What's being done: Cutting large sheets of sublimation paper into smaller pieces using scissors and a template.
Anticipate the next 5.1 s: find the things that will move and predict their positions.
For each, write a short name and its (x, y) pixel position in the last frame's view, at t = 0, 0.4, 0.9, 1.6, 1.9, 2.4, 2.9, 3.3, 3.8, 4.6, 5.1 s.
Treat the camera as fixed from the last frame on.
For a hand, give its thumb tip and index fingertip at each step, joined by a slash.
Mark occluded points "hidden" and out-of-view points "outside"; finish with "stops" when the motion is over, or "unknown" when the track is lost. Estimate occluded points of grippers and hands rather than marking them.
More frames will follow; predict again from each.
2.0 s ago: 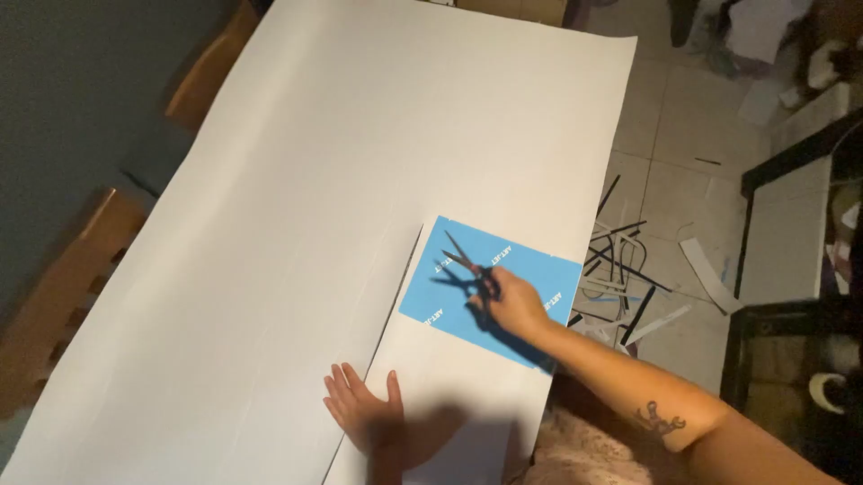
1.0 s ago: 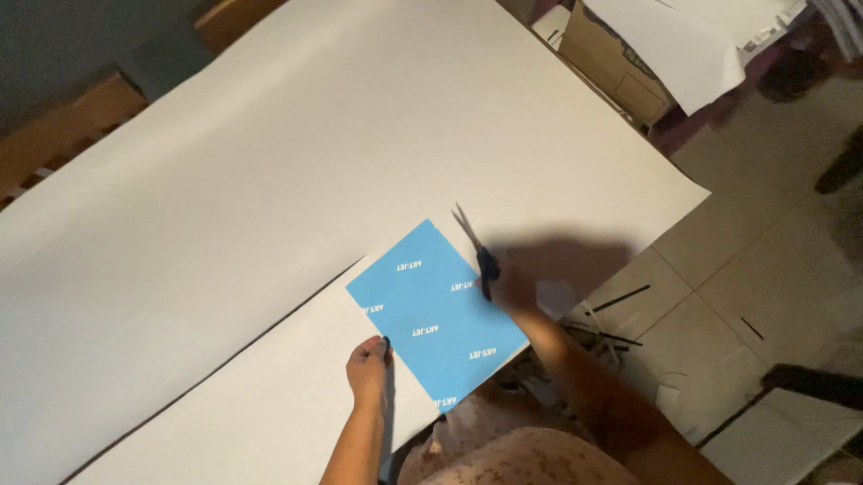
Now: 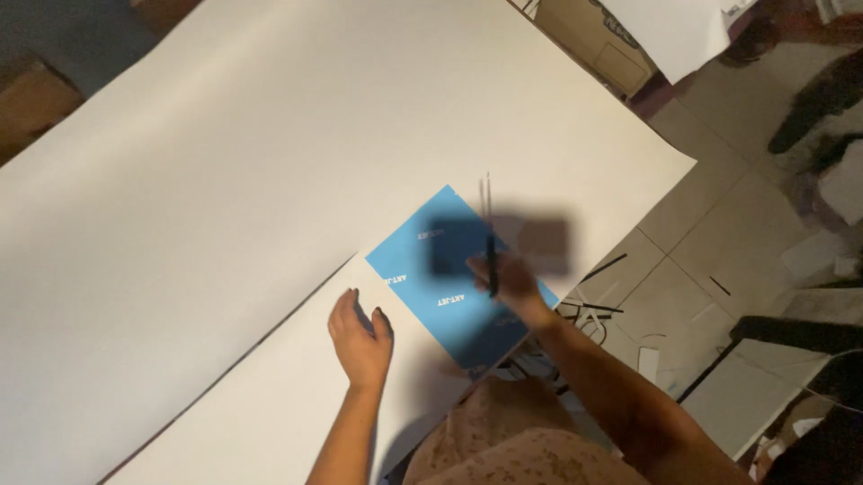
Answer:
black-handled scissors: (491, 242) (338, 310) (323, 271) (338, 256) (343, 253) (350, 244) (357, 239) (359, 241) (366, 236) (375, 228) (382, 222)
left hand: (375, 311)/(353, 291) (332, 304)/(300, 270) (323, 286)/(297, 266) (348, 297)/(312, 273) (341, 293)/(311, 270) (343, 300)/(311, 267) (330, 290)/(306, 267) (329, 288)/(301, 269) (334, 297)/(302, 269) stops
right hand: (468, 261)/(478, 271) (329, 301)/(318, 341) (301, 279)/(300, 306) (406, 306)/(395, 327) (413, 321)/(402, 343) (413, 319)/(402, 342) (341, 238)/(332, 268) (345, 229)/(333, 258) (350, 224)/(338, 251) (359, 217)/(349, 243) (366, 210)/(356, 236)

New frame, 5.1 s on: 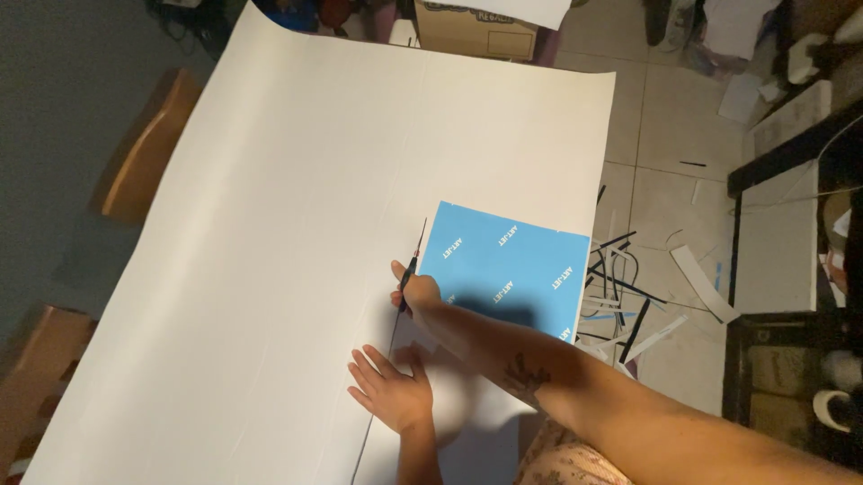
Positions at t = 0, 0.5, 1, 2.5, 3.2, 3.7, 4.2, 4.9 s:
black-handled scissors: (413, 263) (414, 253) (417, 243) (419, 232) (419, 218) (422, 215) (425, 206) (428, 190)
left hand: (411, 356)/(364, 349) (410, 355)/(365, 349) (409, 356)/(364, 349) (433, 309)/(408, 280) stops
right hand: (394, 261)/(398, 288) (395, 251)/(400, 281) (395, 241)/(404, 272) (398, 231)/(407, 257) (399, 216)/(405, 243) (401, 215)/(408, 240) (405, 208)/(412, 233) (406, 189)/(421, 215)

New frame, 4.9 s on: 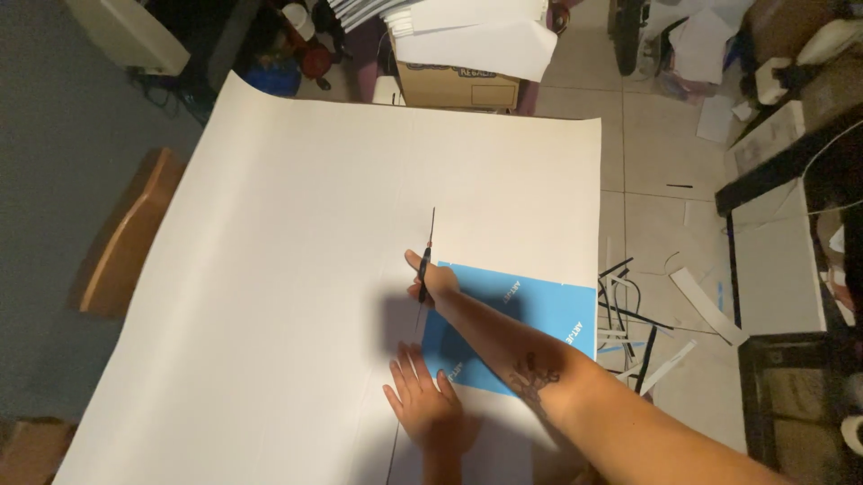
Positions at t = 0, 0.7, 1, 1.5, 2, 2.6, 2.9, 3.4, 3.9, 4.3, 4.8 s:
black-handled scissors: (427, 252) (429, 242) (429, 242) (429, 235) (431, 226) (430, 218) (431, 217) (433, 209) (435, 199) (437, 192) (438, 190)
right hand: (405, 253)/(422, 279) (408, 241)/(418, 270) (410, 246)/(420, 270) (411, 240)/(421, 263) (412, 228)/(421, 253) (414, 220)/(412, 228) (411, 219)/(418, 245) (415, 209)/(419, 234) (417, 197)/(417, 217) (417, 190)/(422, 215) (420, 193)/(427, 213)

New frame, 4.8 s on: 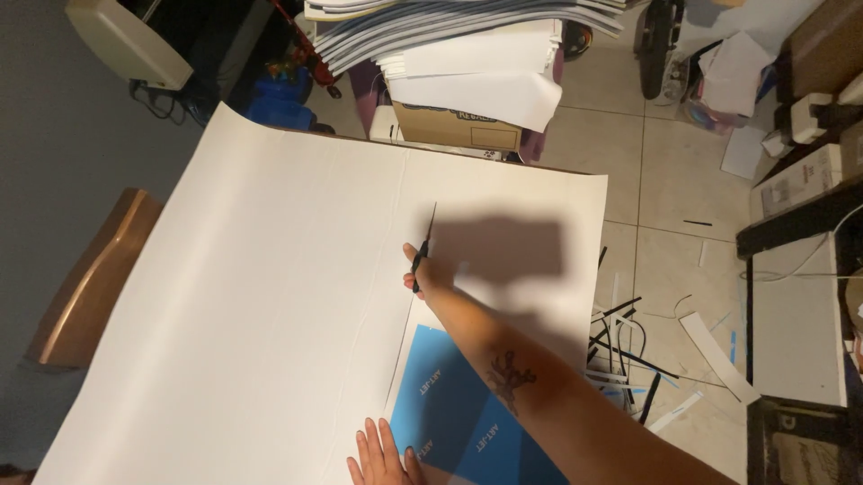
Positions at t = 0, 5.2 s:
black-handled scissors: (426, 244) (497, 371)
left hand: (408, 446)/(381, 421) (401, 458)/(363, 449)
right hand: (405, 246)/(412, 266) (514, 375)/(507, 357)

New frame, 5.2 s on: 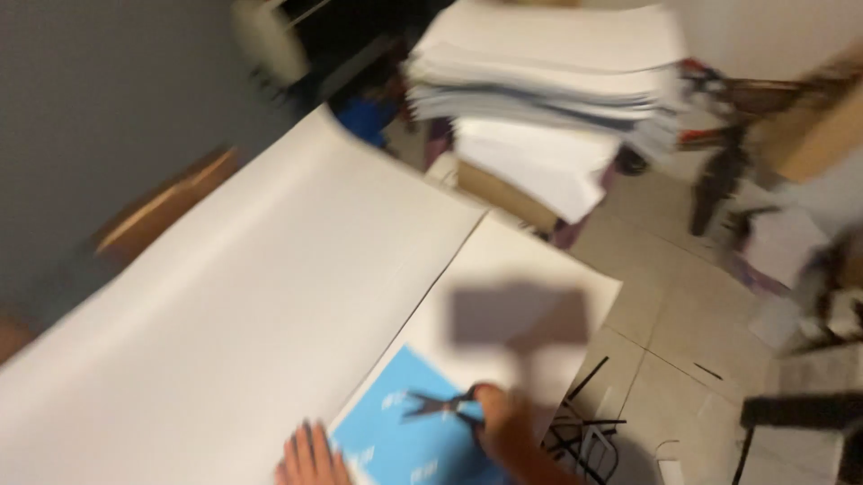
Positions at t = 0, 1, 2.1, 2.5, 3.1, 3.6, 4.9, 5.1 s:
black-handled scissors: (452, 406) (432, 469) outside outside outside outside outside outside
blue ART-JET template sheet: (415, 431) outside outside outside outside outside outside outside
left hand: (337, 449)/(308, 426) outside outside outside outside outside outside outside
right hand: (465, 415)/(465, 396) outside/(456, 459) outside outside outside outside outside outside

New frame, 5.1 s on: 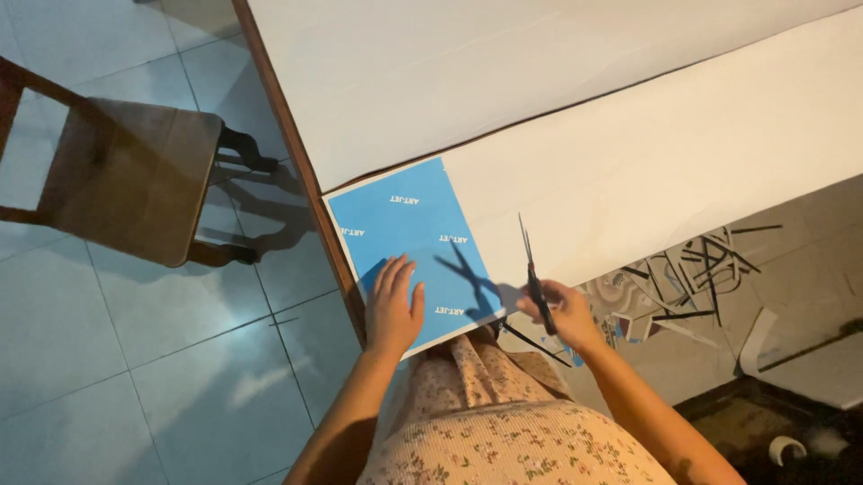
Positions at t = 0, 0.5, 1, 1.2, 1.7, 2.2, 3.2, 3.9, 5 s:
black-handled scissors: (531, 272) (548, 373) (539, 374) (535, 369) (525, 354) (515, 344) (505, 327) (501, 313) (497, 295)
left hand: (419, 282)/(414, 263) (470, 276)/(460, 239) (471, 277)/(460, 238) (470, 278)/(459, 238) (470, 277)/(459, 238) (468, 276)/(458, 238) (466, 278)/(456, 239) stops
right hand: (513, 305)/(523, 294) (541, 396)/(552, 400) (528, 397)/(543, 406) (523, 391)/(539, 402) (519, 378)/(534, 386) (506, 368)/(521, 376) (496, 354)/(515, 369) (494, 335)/(508, 350) (482, 314)/(498, 329)

